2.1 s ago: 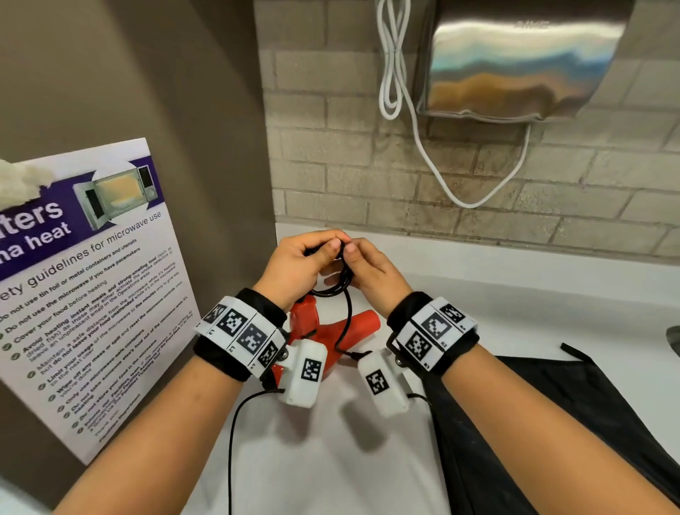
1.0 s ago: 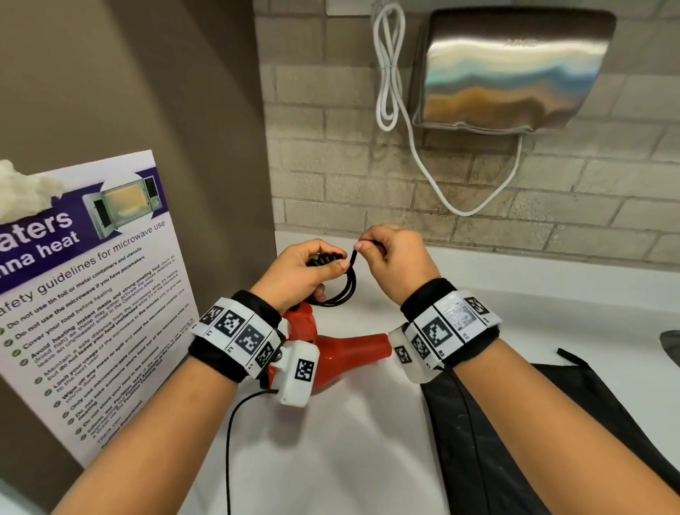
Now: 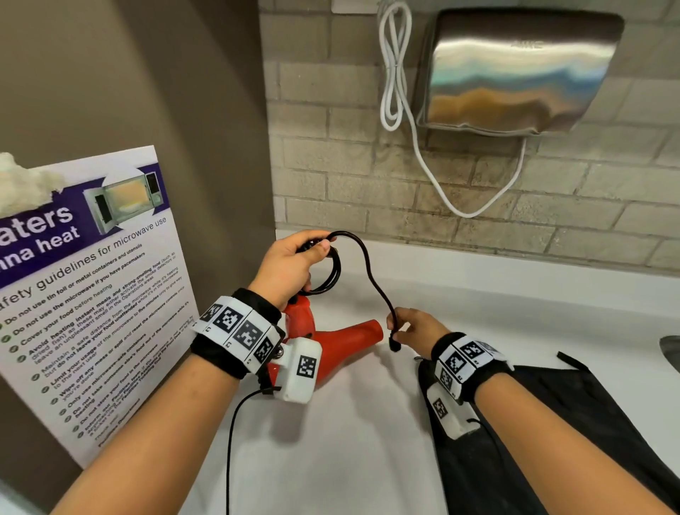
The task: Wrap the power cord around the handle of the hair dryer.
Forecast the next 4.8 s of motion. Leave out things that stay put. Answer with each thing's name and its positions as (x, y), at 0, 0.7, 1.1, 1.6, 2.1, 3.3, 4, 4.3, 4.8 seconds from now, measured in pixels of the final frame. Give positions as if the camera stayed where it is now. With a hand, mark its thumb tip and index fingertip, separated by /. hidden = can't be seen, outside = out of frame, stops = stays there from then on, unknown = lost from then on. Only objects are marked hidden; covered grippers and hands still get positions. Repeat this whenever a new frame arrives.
black power cord: (324, 265) (338, 267) (350, 273) (331, 274) (337, 281) (349, 285) (331, 263) (338, 264) (345, 268)
left hand: (324, 242)/(332, 233) (334, 239)/(344, 233) (356, 258)/(366, 239) (328, 241)/(342, 243) (345, 252)/(359, 250) (368, 280)/(373, 272) (337, 239)/(339, 232) (338, 235)/(344, 231) (346, 240)/(354, 235)
right hand: (396, 334)/(389, 333) (351, 278)/(364, 271) (352, 264)/(348, 244) (378, 321)/(373, 331) (336, 263)/(348, 269) (374, 236)/(371, 247) (392, 292)/(388, 294) (360, 271)/(370, 266) (349, 270)/(364, 271)

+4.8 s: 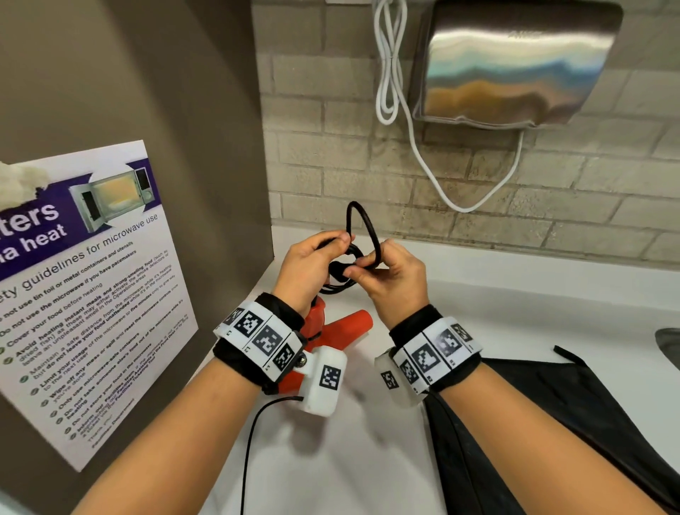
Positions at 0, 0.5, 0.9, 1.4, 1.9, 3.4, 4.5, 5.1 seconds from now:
red hair dryer: (321, 340) (322, 342) (324, 344) (323, 353) (330, 356) (333, 346) stops
black power cord: (341, 264) (340, 271) (335, 270) (335, 257) (343, 250) (330, 238) (331, 247) (343, 254)
left hand: (341, 235)/(350, 231) (347, 245)/(358, 226) (351, 256)/(353, 248) (348, 245)/(347, 233) (358, 247)/(370, 229) (326, 210)/(339, 207) (350, 234)/(354, 218) (358, 243)/(364, 227)
right hand: (345, 266)/(360, 267) (342, 276)/(340, 249) (381, 287)/(362, 282) (377, 222)/(370, 237) (374, 212)/(365, 224) (337, 238)/(343, 235) (385, 219)/(374, 223) (390, 190)/(376, 195)

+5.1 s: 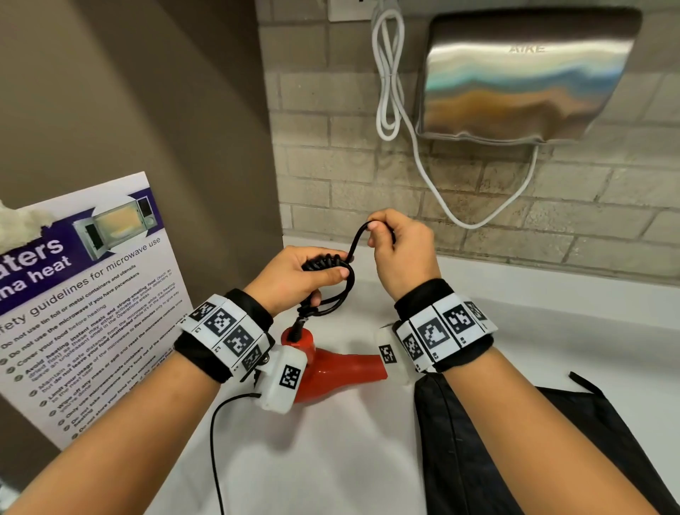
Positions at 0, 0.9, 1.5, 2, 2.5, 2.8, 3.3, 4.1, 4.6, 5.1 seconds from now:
black power cord: (329, 279) (330, 272) (325, 280) (321, 278) (320, 277) (326, 285) (322, 279) (320, 277) (313, 279) (314, 292)
left hand: (345, 268)/(353, 251) (325, 244)/(336, 243) (328, 252)/(347, 245) (342, 268)/(345, 255) (340, 255)/(342, 250) (347, 268)/(355, 257) (327, 250)/(338, 249) (338, 247)/(347, 247) (335, 271)/(335, 258) (334, 267)/(338, 262)
right hand: (376, 216)/(363, 221) (356, 253)/(353, 255) (329, 272)/(341, 263) (319, 287)/(321, 270) (360, 246)/(357, 248) (359, 244)/(359, 245) (347, 272)/(342, 275) (323, 272)/(345, 265) (335, 285)/(326, 281) (345, 282)/(349, 238)

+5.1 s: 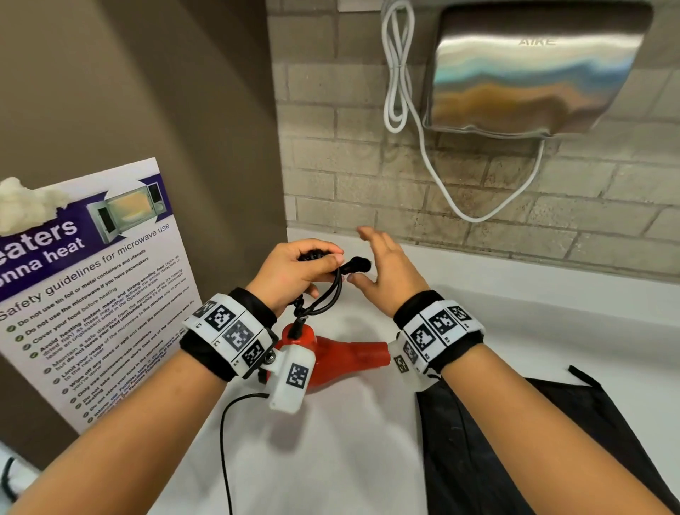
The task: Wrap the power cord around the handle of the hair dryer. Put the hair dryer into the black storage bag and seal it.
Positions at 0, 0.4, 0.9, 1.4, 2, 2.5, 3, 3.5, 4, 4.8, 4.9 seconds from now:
red hair dryer: (325, 359) (327, 357) (327, 343) (351, 325) (357, 324) (355, 327) (354, 326) (358, 320) stops
black power cord: (322, 278) (326, 284) (318, 285) (313, 337) (321, 377) (296, 384) (287, 394) (286, 380) stops
black storage bag: (535, 449) (535, 449) (535, 449) (535, 449) (535, 449) (535, 449) (535, 449) (535, 449) (598, 508) (591, 475) (618, 474)
left hand: (341, 256)/(345, 250) (344, 260)/(348, 255) (342, 273)/(345, 266) (321, 353)/(325, 320) (316, 402)/(329, 369) (299, 407)/(305, 386) (287, 392)/(298, 372) (407, 395)/(409, 377) (482, 405)/(478, 377) (461, 358)/(424, 369) (439, 382)/(431, 375)
right hand: (350, 271)/(356, 228) (358, 373)/(345, 327) (363, 370)/(365, 349) (382, 361)/(397, 335) (390, 367)/(397, 329) (390, 381)/(390, 341) (397, 375)/(397, 348) (443, 365)/(446, 346) (521, 403)/(512, 394) (577, 365)/(554, 354) (563, 348)/(558, 350)

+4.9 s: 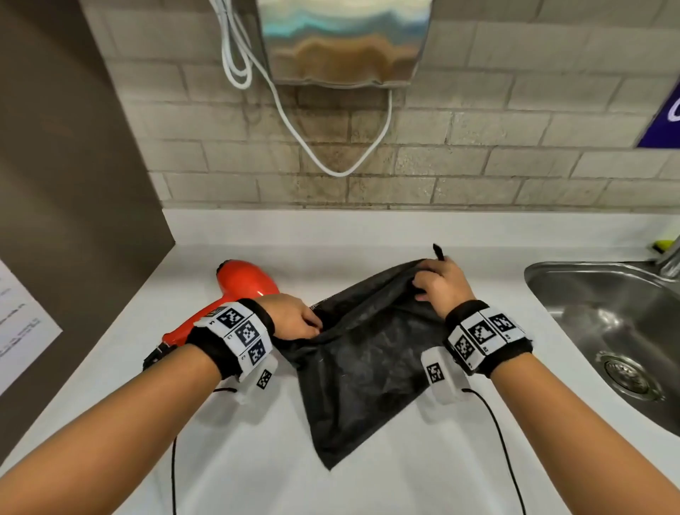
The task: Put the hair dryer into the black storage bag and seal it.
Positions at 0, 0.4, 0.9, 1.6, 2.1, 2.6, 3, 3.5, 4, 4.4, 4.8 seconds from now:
red hair dryer: (240, 286) (240, 286) (240, 286) (240, 286) (240, 286) (240, 286) (240, 286) (245, 287) (284, 259) (290, 168) (315, 185)
black power cord: (155, 357) (155, 357) (155, 357) (155, 357) (155, 357) (155, 357) (155, 357) (155, 357) (171, 368) (153, 304) (192, 327)
black storage bag: (363, 350) (355, 319) (356, 296) (341, 347) (332, 360) (243, 335) (48, 259) (30, 293) (45, 290) (116, 302) (175, 335)
left hand: (317, 329)/(314, 325) (294, 297)/(319, 300) (309, 318)/(313, 273) (306, 344)/(284, 308) (289, 381)/(297, 316) (257, 368)/(254, 300) (132, 282)/(94, 256) (122, 313)/(98, 295) (137, 314)/(123, 290) (181, 333)/(181, 296) (211, 360)/(242, 319)
right hand: (408, 274)/(405, 277) (433, 286)/(403, 266) (403, 289)/(406, 266) (384, 338)/(386, 298) (390, 342)/(396, 282) (338, 293)/(338, 265) (253, 296)/(245, 298) (196, 314)/(210, 297) (231, 286)/(242, 275) (238, 232)/(244, 208) (270, 258)/(266, 228)

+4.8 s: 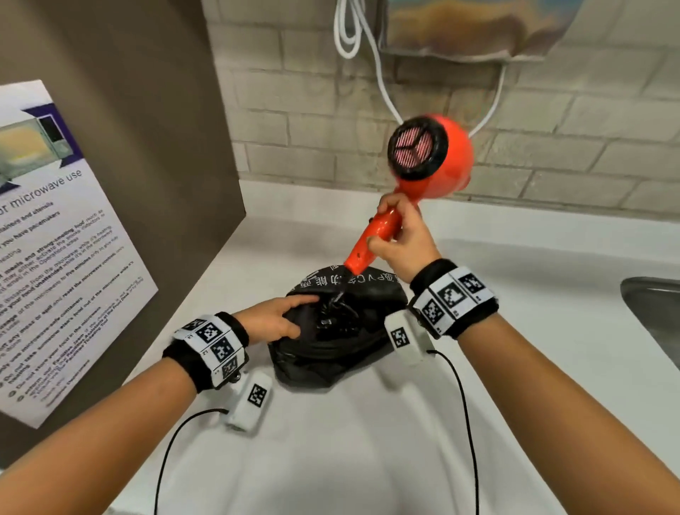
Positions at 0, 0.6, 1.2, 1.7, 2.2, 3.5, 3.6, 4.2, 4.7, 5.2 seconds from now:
red hair dryer: (425, 170) (334, 223) (339, 221) (339, 241) (358, 246) (396, 275) (394, 273) (320, 231) (314, 250) hidden
black power cord: (337, 316) (354, 330) (369, 341) hidden hidden hidden hidden hidden hidden hidden
black storage bag: (335, 327) (323, 310) (326, 315) (331, 306) (334, 300) (370, 300) (370, 300) (361, 277) (360, 293) (353, 291)
left hand: (297, 339)/(322, 301) (279, 274)/(304, 260) (289, 268)/(293, 247) (285, 275)/(299, 242) (279, 279)/(288, 228) (379, 309)/(414, 227) (382, 301)/(406, 226) (324, 277)/(323, 203) (321, 286)/(322, 231) (303, 232)/(307, 222)
right hand: (371, 245)/(373, 213) (362, 290)/(345, 283) (354, 294)/(354, 268) (367, 293)/(358, 259) (390, 295)/(382, 288) (381, 295)/(372, 290) (381, 295)/(373, 278) (469, 219)/(472, 213) (449, 244)/(447, 239) (450, 257)/(430, 246)

